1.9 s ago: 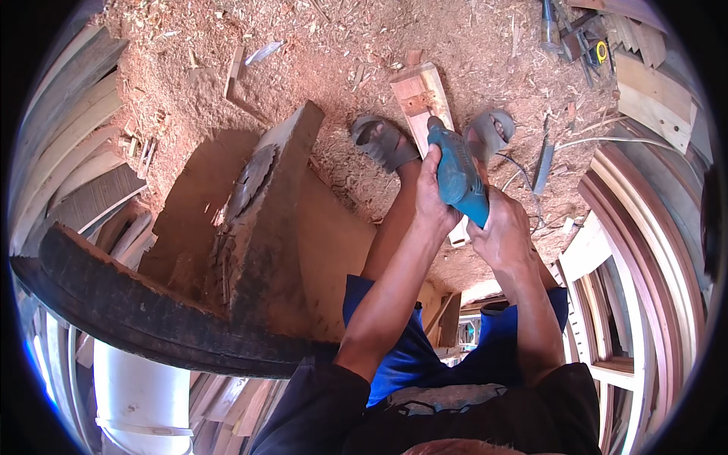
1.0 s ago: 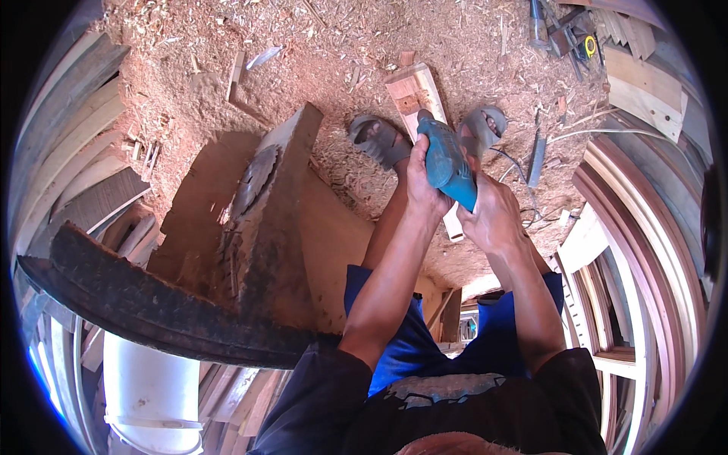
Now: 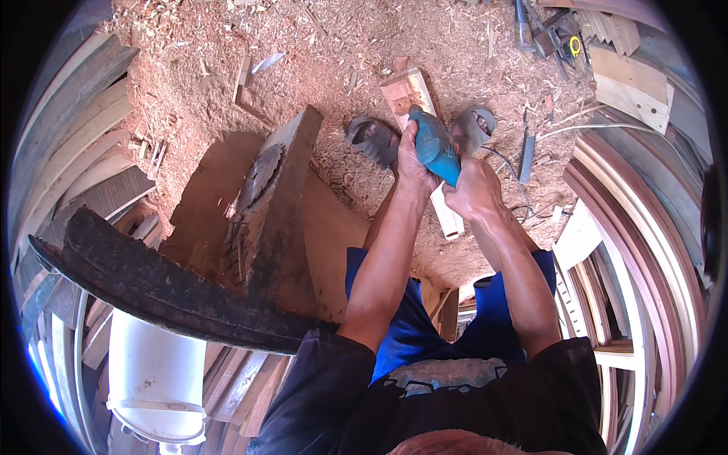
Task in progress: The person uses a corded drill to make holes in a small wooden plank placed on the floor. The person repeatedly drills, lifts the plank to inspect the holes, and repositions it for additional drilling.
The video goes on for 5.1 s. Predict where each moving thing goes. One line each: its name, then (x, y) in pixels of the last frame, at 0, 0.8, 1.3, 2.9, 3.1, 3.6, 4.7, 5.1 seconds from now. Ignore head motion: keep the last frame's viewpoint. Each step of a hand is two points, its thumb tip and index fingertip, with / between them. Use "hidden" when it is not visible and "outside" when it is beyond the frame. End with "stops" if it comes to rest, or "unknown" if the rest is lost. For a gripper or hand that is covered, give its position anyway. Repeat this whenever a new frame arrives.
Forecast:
teal corded electric drill: (435, 146) (435, 145) (433, 142) (442, 192) (450, 216) (582, 275) (557, 232) (556, 199)
left hand: (407, 118)/(436, 121) (408, 122)/(437, 124) (407, 120)/(436, 120) (413, 169)/(443, 161) (422, 208)/(444, 188) (306, 329)/(262, 319) (323, 316)/(285, 320) (415, 171)/(385, 157)
right hand: (453, 190)/(462, 167) (451, 181)/(458, 161) (448, 178)/(459, 162) (466, 227)/(467, 193) (475, 257)/(472, 230) (559, 315)/(567, 298) (539, 250)/(538, 238) (545, 222)/(542, 205)

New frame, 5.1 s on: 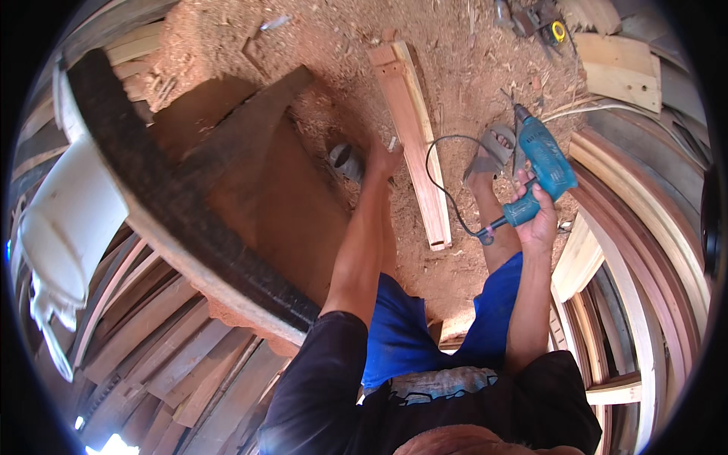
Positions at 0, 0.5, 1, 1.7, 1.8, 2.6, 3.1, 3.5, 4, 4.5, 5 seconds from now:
teal corded electric drill: (546, 162) (558, 153) (555, 140) (551, 138) (551, 138) (543, 138) (566, 170) (615, 221) (581, 234) (555, 209) (578, 209)
curved reddish wooden plank: (415, 142) (413, 144) (450, 134) (448, 133) (449, 134) (421, 141) (365, 92) (521, 169) (446, 205) (447, 197) (444, 184)
left hand: (400, 146)/(373, 131) (419, 124)/(390, 114) (461, 125)/(420, 112) (464, 124)/(420, 109) (464, 123)/(419, 109) (428, 125)/(410, 112) (419, 177)/(401, 129) (546, 257)/(587, 227) (466, 302)/(483, 296) (434, 184)/(406, 169) (419, 157)/(425, 162)
right hand: (535, 186)/(532, 172) (556, 178)/(550, 165) (552, 168)/(547, 156) (549, 166)/(544, 155) (549, 166)/(543, 154) (539, 166)/(533, 154) (553, 199)/(550, 182) (599, 267)/(597, 249) (565, 259)/(564, 247) (539, 241)/(537, 231) (562, 242)/(560, 229)

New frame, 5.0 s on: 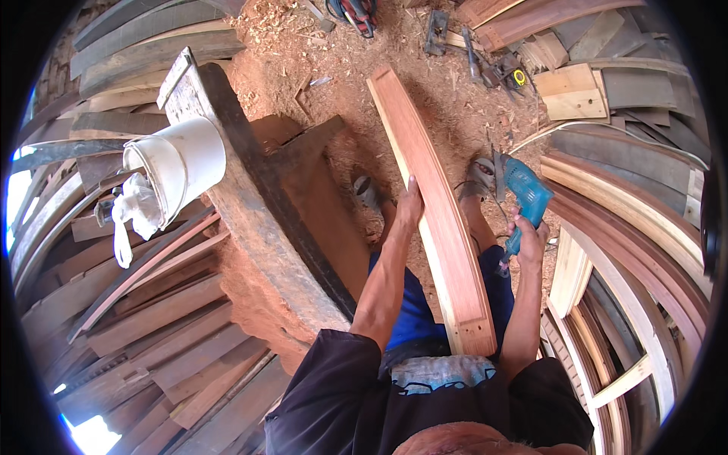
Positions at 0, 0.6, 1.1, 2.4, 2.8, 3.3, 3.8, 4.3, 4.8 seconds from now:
teal corded electric drill: (527, 191) (522, 190) (516, 183) (430, 176) (425, 149) (426, 139) stops
curved reddish wooden plank: (438, 205) (417, 172) (415, 116) stops
left hand: (415, 174)/(421, 182) (413, 164)/(401, 164) (424, 232)/(415, 221) (421, 141)/(440, 152) (415, 128)/(434, 138) (416, 123)/(433, 130) (416, 120)/(433, 125) stops
right hand: (519, 216)/(518, 209) (514, 213)/(514, 205) (510, 210)/(510, 201) (443, 209)/(450, 189) (430, 181)/(442, 151) (431, 166)/(438, 151) stops

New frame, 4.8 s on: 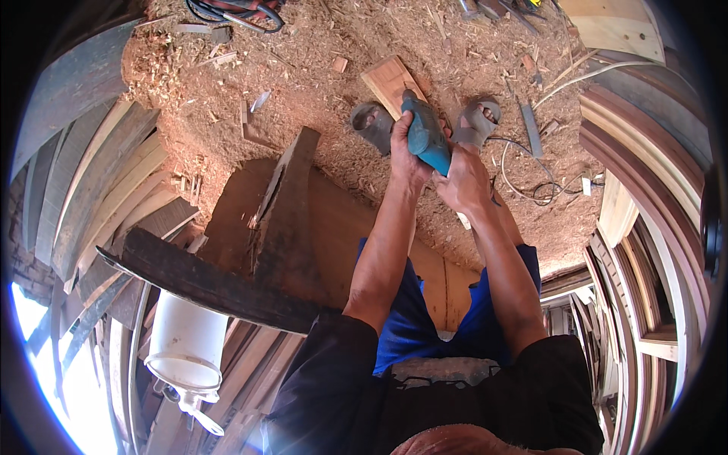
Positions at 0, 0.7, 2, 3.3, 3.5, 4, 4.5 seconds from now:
teal corded electric drill: (424, 134) (423, 128) (425, 118) (495, 117) (521, 101) (528, 105) (449, 135)
curved reddish wooden plank: (399, 97) (399, 97) (399, 97) (399, 97) (426, 134) (435, 135) (414, 136)
left hand: (403, 112)/(432, 112) (399, 104)/(423, 102) (402, 99)/(424, 98) (392, 102)/(366, 86) (384, 84)/(375, 58) (397, 71)/(398, 45) (408, 118)/(417, 118)
right hand: (443, 175)/(448, 151) (440, 167)/(451, 147) (436, 155)/(451, 139) (500, 164)/(507, 152) (515, 153)/(517, 142) (516, 153)/(518, 142) (468, 175)/(470, 156)

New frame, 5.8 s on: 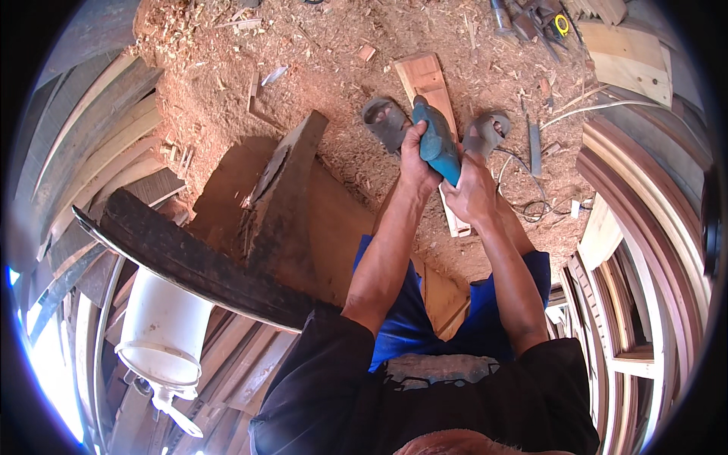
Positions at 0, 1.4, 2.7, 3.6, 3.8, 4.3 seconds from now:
teal corded electric drill: (436, 140) (439, 129) (433, 124) stops
left hand: (419, 124)/(440, 121) (420, 108)/(440, 108) (413, 106)/(436, 107) stops
right hand: (449, 182)/(457, 162) (457, 170)/(466, 153) (448, 164)/(459, 150) (450, 159)/(458, 141) stops

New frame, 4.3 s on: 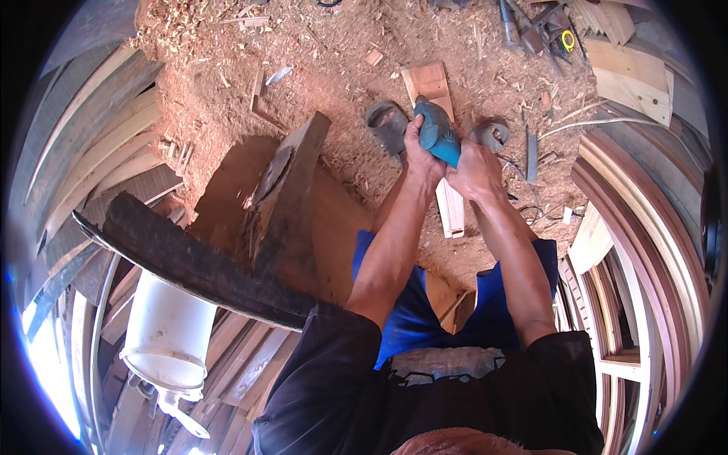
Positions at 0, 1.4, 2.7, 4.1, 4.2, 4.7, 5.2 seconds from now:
teal corded electric drill: (438, 133) (449, 145) (446, 138) (443, 130) (443, 131) (441, 126) (446, 139)
left hand: (416, 116)/(437, 111) (428, 124)/(453, 124) (428, 118)/(448, 117) (426, 114)/(444, 110) (427, 114)/(444, 110) (425, 110)/(441, 106) (428, 119)/(450, 120)
right hand: (453, 171)/(463, 154) (464, 185)/(471, 154) (456, 178)/(470, 162) (451, 168)/(466, 152) (452, 168)/(466, 150) (449, 161)/(465, 147) (458, 180)/(468, 156)

